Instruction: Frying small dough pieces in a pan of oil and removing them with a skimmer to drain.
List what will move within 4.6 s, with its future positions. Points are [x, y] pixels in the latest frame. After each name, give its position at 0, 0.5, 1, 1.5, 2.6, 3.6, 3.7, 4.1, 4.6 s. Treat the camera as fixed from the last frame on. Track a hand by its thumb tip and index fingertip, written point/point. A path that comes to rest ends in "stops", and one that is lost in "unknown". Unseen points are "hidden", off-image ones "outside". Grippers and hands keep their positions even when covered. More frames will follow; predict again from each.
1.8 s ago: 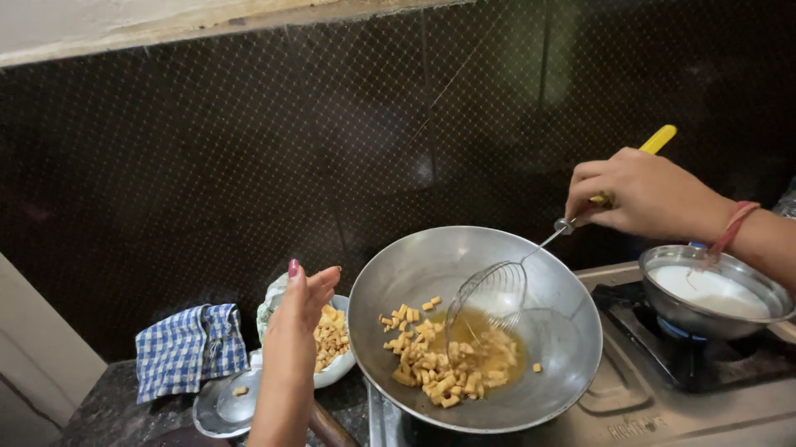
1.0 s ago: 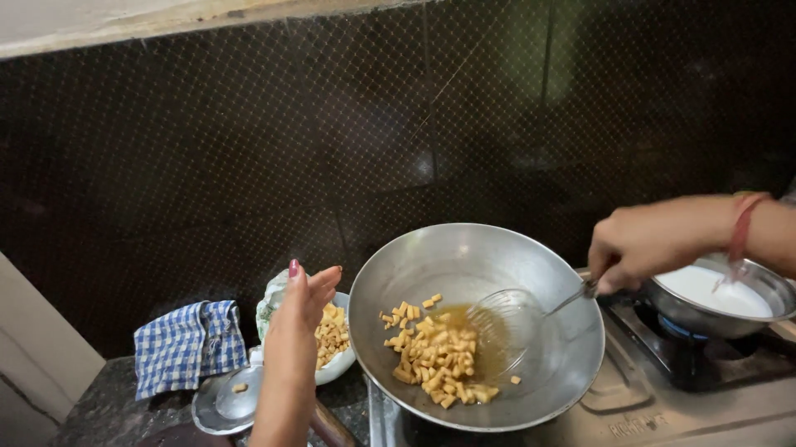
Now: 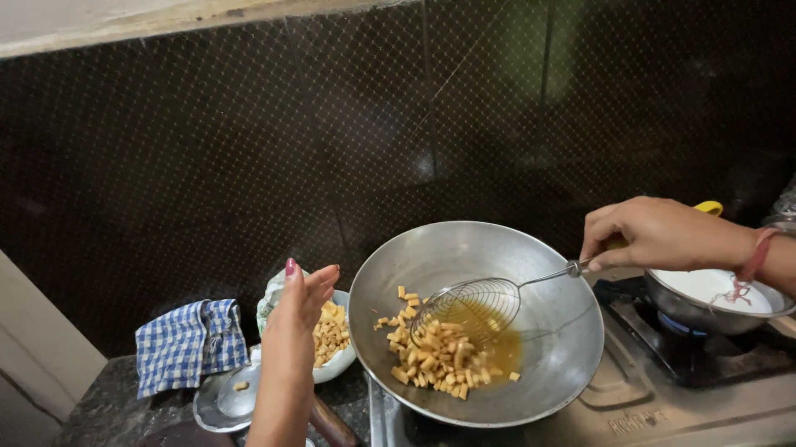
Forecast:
wire skimmer with yellow handle: [572, 268] [580, 264] [590, 263] [573, 281] [526, 257] [562, 250] [557, 241] [560, 242] [556, 254]
right hand: [585, 274]/[580, 263] [597, 269]/[592, 261] [614, 264]/[599, 262] [589, 289]/[578, 282] [548, 262]/[523, 255] [603, 243]/[564, 246] [601, 239]/[558, 241] [602, 236]/[557, 239] [598, 249]/[556, 248]

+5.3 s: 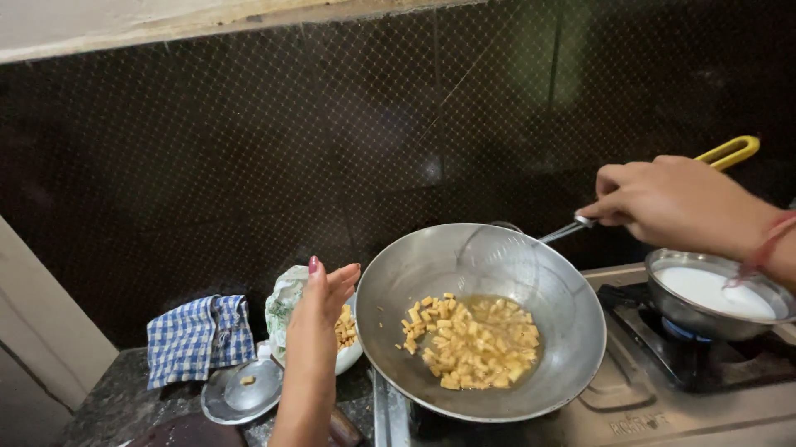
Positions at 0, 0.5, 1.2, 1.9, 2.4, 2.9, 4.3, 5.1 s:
wire skimmer with yellow handle: [581, 222] [526, 264] [515, 251] [607, 252] [593, 251] [546, 320] [590, 306] [545, 277]
left hand: [310, 267]/[354, 270] [310, 265]/[355, 270] [318, 266]/[362, 269] [314, 269]/[360, 270] [310, 261]/[358, 265] [290, 267]/[348, 274] [293, 265]/[352, 267] [316, 271]/[369, 271]
right hand: [614, 225]/[599, 224] [546, 264]/[521, 259] [534, 255]/[515, 245] [659, 245]/[614, 246] [632, 254]/[614, 250] [562, 321]/[567, 331] [671, 333]/[661, 292] [595, 233]/[597, 245]

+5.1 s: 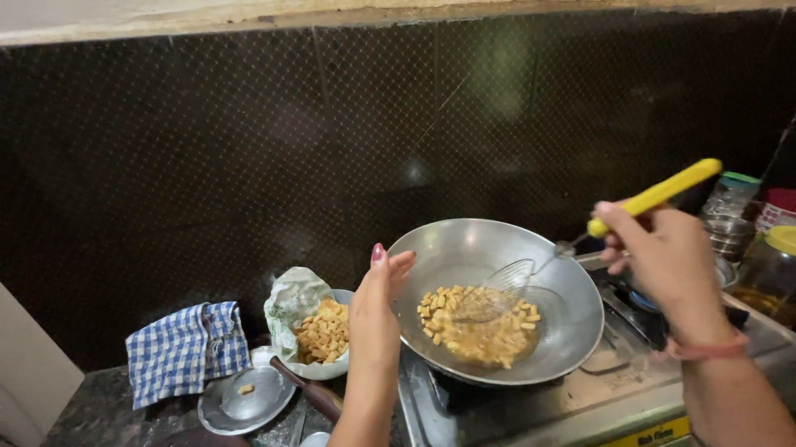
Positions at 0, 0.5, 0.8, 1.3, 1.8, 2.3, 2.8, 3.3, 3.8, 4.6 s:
wire skimmer with yellow handle: [562, 250] [614, 223] [567, 259] [535, 275] [585, 286] [573, 268] [537, 268] [603, 302] [565, 295] [577, 260]
left hand: [375, 255]/[411, 257] [358, 265]/[387, 259] [355, 266]/[384, 263] [359, 267]/[387, 265] [353, 274]/[380, 267] [351, 275]/[380, 271] [348, 272]/[376, 268] stops
right hand: [605, 208]/[601, 220] [631, 170]/[650, 182] [608, 223]/[607, 243] [592, 275]/[569, 262] [657, 277]/[639, 264] [623, 267]/[609, 254] [574, 281]/[558, 261] [678, 298]/[648, 286] [626, 300]/[603, 289] [610, 249]/[602, 242]

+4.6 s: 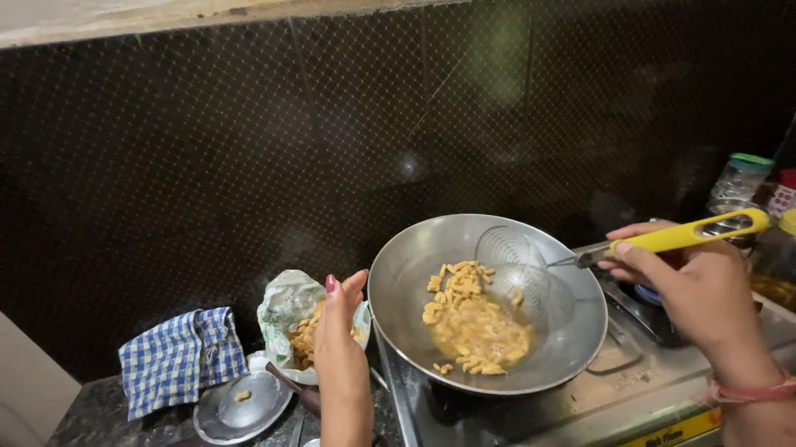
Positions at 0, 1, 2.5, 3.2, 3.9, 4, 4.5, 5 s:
wire skimmer with yellow handle: [585, 260] [572, 275] [547, 300] [579, 291] [598, 262] [611, 257] [564, 286] [583, 259]
left hand: [329, 285]/[364, 276] [327, 286]/[362, 275] [315, 289]/[340, 268] [319, 284]/[340, 260] [319, 291]/[346, 267] [317, 289]/[348, 266] [310, 290]/[345, 263] [307, 287]/[345, 263]
right hand: [621, 248]/[613, 240] [621, 268]/[606, 256] [609, 314]/[587, 301] [645, 296]/[623, 285] [653, 254]/[640, 242] [656, 255]/[648, 240] [624, 280]/[602, 274] [629, 267]/[620, 251]

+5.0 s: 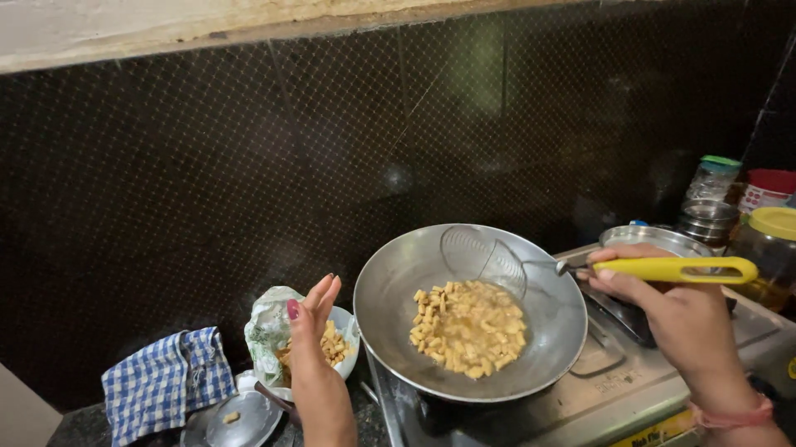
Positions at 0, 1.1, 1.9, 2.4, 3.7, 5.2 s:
wire skimmer with yellow handle: [563, 267] [653, 300] [540, 280] [544, 269] [525, 303] [530, 316]
left hand: [288, 307]/[328, 280] [293, 309]/[328, 281] [287, 310]/[326, 283] [291, 310]/[328, 282] [300, 309]/[337, 287] [346, 318]/[347, 297]
right hand: [607, 274]/[599, 258] [745, 298]/[718, 289] [583, 288]/[565, 267] [573, 271]/[569, 258] [559, 339]/[540, 317] [594, 290]/[571, 304]

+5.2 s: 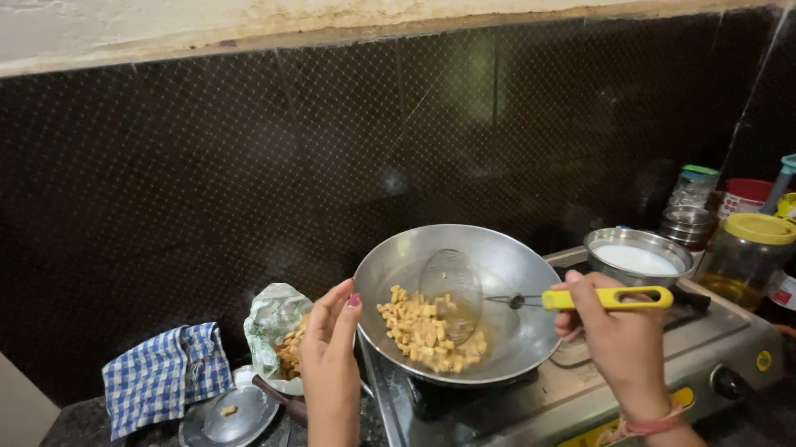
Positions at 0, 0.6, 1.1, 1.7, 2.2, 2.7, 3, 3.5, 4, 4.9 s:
wire skimmer with yellow handle: [519, 302] [513, 319] [524, 323] [538, 303] [544, 300] [530, 309] [527, 304] [533, 316] [528, 325] [528, 284]
right hand: [574, 276]/[555, 290] [582, 326]/[567, 306] [585, 327]/[574, 311] [598, 311]/[587, 291] [591, 309]/[586, 294] [584, 311]/[574, 296] [579, 309]/[565, 292] [602, 313]/[589, 298] [592, 323]/[578, 311] [572, 287]/[561, 275]

